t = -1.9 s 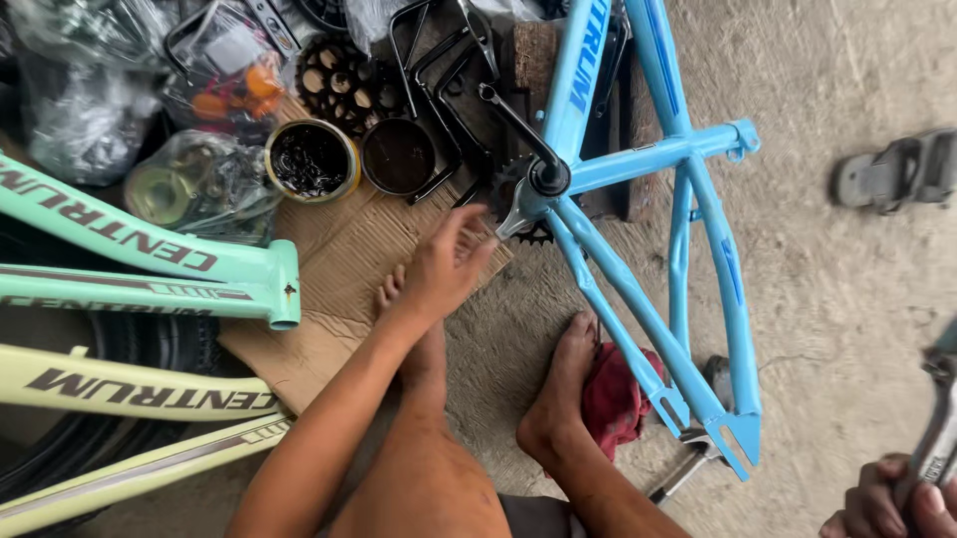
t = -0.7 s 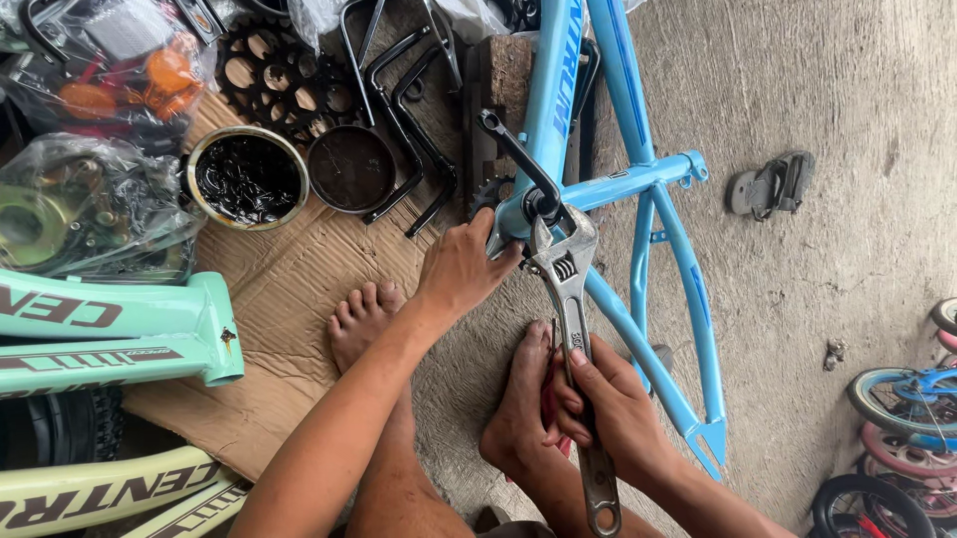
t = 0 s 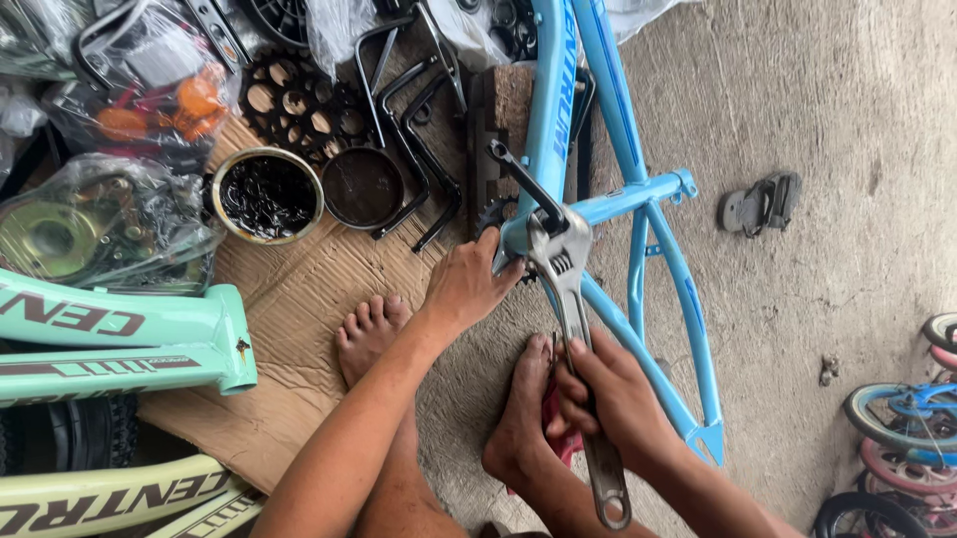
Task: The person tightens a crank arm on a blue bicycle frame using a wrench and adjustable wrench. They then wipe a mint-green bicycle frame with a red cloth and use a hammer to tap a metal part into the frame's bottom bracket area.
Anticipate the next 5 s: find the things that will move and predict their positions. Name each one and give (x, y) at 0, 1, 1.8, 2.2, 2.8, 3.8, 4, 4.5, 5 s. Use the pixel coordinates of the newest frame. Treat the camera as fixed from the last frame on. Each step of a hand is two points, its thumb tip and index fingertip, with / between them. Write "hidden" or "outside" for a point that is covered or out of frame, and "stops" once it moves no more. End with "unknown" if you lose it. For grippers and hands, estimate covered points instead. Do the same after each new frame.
blue bicycle frame: (610, 205) (602, 192) (593, 196) (590, 202) (587, 201) (593, 194) (597, 192) (591, 195) (584, 196)
large silver adjustable wrench: (580, 347) (598, 331) (615, 317) (616, 337) (604, 340) (635, 312) (634, 307) (595, 339) (576, 347)
left hand: (527, 261)/(495, 251) (510, 255)/(480, 240) (503, 255)/(471, 245) (503, 263)/(474, 248) (501, 262)/(473, 250) (506, 255)/(477, 243) (505, 252)/(477, 240) (500, 250)/(472, 239) (495, 256)/(467, 244)
right hand: (577, 342)/(566, 360) (592, 321)/(599, 356) (617, 317)/(632, 360) (612, 334)/(630, 383) (607, 342)/(615, 385) (639, 310)/(654, 349) (630, 309)/(651, 350) (588, 336)/(596, 380) (579, 348)/(574, 386)

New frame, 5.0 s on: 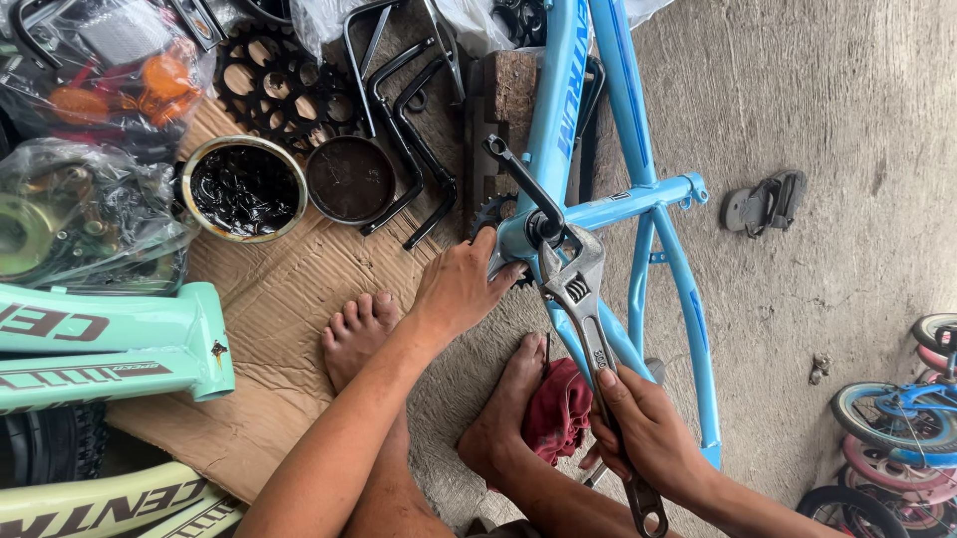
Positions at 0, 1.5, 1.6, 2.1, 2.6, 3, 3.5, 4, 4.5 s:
large silver adjustable wrench: (604, 371) (600, 364) (601, 362) (646, 338) (677, 281) (645, 307) (653, 303) (674, 275) (698, 271)
right hand: (608, 372)/(600, 412) (604, 369)/(599, 406) (606, 366)/(606, 404) (648, 340)/(661, 382) (682, 280)/(700, 316) (648, 315)/(667, 358) (656, 301)/(678, 346) (680, 273)/(692, 298) (694, 289)/(712, 300)

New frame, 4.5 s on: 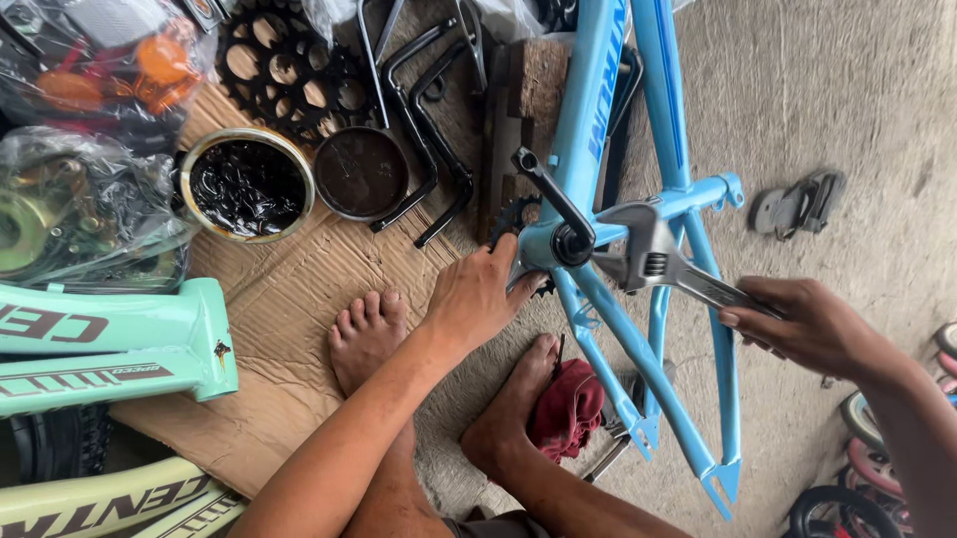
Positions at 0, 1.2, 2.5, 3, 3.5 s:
blue bicycle frame: (643, 212) (661, 200) (648, 213) (656, 216) (635, 210)
large silver adjustable wrench: (725, 296) (734, 215) (677, 106) (650, 73) (862, 246)
left hand: (538, 278)/(507, 260) (723, 392)/(732, 347) (667, 394)/(654, 387) (681, 401)/(666, 399) (691, 410)/(691, 366)
right hand: (720, 317)/(738, 328) (727, 235)/(737, 200) (656, 114)/(675, 73) (642, 138)/(666, 91) (784, 271)/(821, 261)

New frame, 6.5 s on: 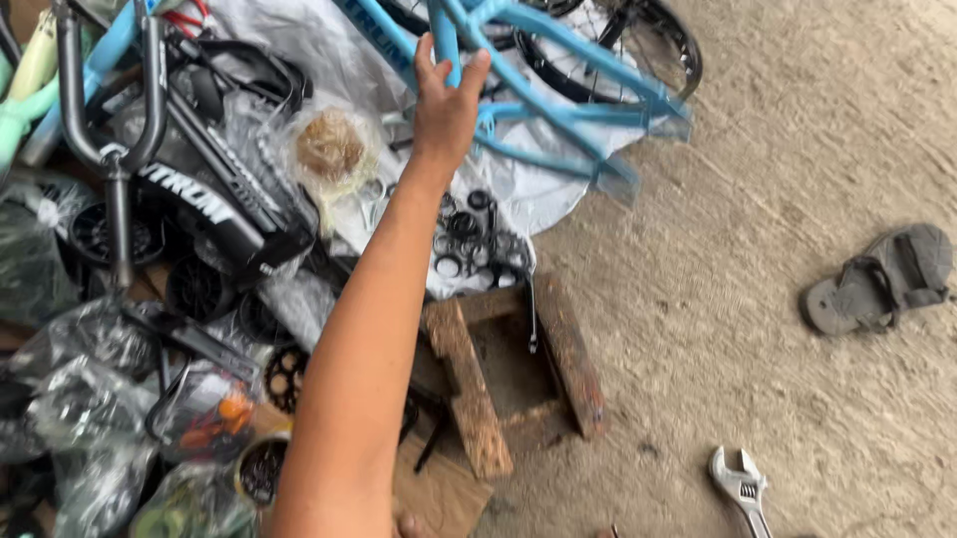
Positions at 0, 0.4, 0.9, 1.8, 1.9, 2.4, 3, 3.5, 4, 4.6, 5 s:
blue bicycle frame: (486, 67) (457, 197) (457, 197) (457, 197) (457, 197) (457, 197) hidden hidden hidden hidden hidden
large silver adjustable wrench: (752, 511) outside outside stops
left hand: (490, 35)/(419, 8) outside outside outside outside outside outside outside outside outside outside
right hand: (737, 495)/(776, 510) outside outside outside outside outside outside outside outside outside (620, 536)/(628, 512)

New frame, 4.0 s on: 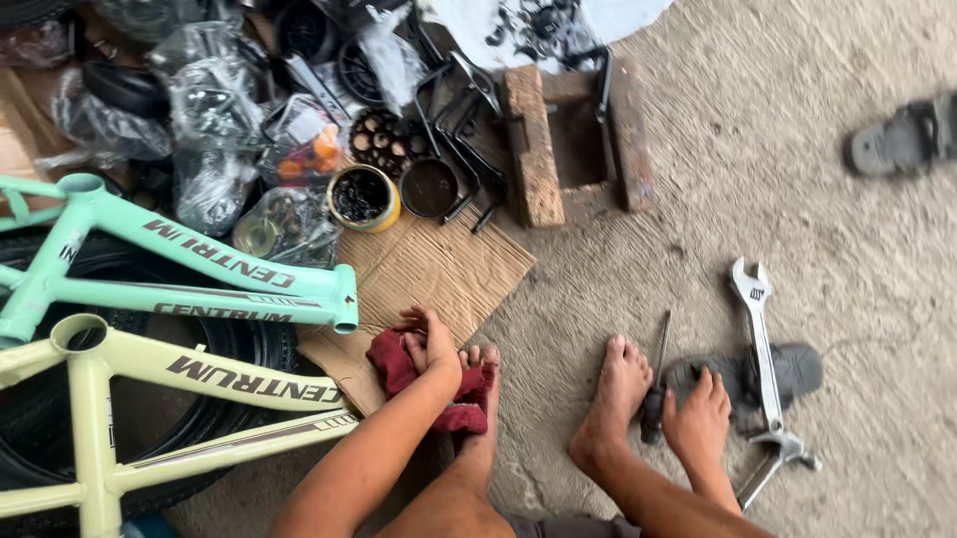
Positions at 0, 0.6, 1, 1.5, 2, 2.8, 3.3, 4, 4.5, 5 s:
red cloth: (423, 381) (426, 376) (429, 377) (429, 351) (444, 339) (432, 308) stops
black one-piece crank with chainring: (592, 63) (592, 63) (592, 63) (585, 64) (625, 38) (574, 306) (514, 269) (530, 285) (582, 323) (647, 318)
left hand: (395, 324)/(386, 326) (398, 319)/(390, 325) (396, 321)/(398, 319) (404, 292)/(402, 294) (436, 281)/(429, 270) (585, 295)/(558, 236) (485, 260)/(498, 248) (505, 267)/(510, 260) (547, 282)/(593, 327) (297, 280)/(292, 274)
right hand: (666, 387)/(709, 361) (663, 381)/(705, 356) (656, 179)/(662, 182) (578, 19)/(601, 17) (693, 22)/(674, 43) (675, 304)/(644, 316) (670, 283)/(631, 283) (607, 283)/(594, 263) (575, 315)/(562, 281) (640, 305)/(618, 313)

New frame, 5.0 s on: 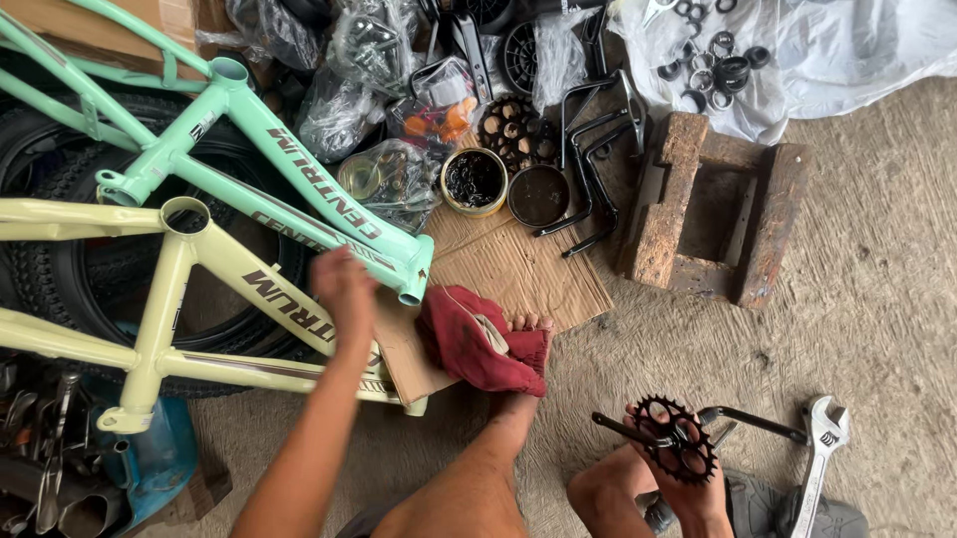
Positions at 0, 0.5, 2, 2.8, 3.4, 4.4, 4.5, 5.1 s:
red cloth: (478, 341) (478, 341) (464, 240) (478, 285) (455, 295) (494, 305) (483, 322) (522, 310)
black one-piece crank with chainring: (685, 435) (673, 405) (665, 383) stops
mint-green bicycle frame: (232, 157) (225, 148) (162, 135) (176, 129) (187, 139) (237, 161) (238, 164) (246, 165)
left hand: (364, 259)/(361, 251) (327, 217)/(319, 218) (289, 232)/(290, 218) (310, 200)/(308, 184) (302, 219)/(308, 197) (311, 260)/(317, 245) (312, 263)/(319, 250) (302, 257)/(314, 247)
right hand: (684, 419)/(656, 414) (670, 392)/(658, 402) (480, 295)/(478, 274) (486, 362)/(484, 344) (438, 351)/(441, 326) (416, 337)/(430, 324) (437, 297)/(452, 285) (493, 274)/(506, 262)

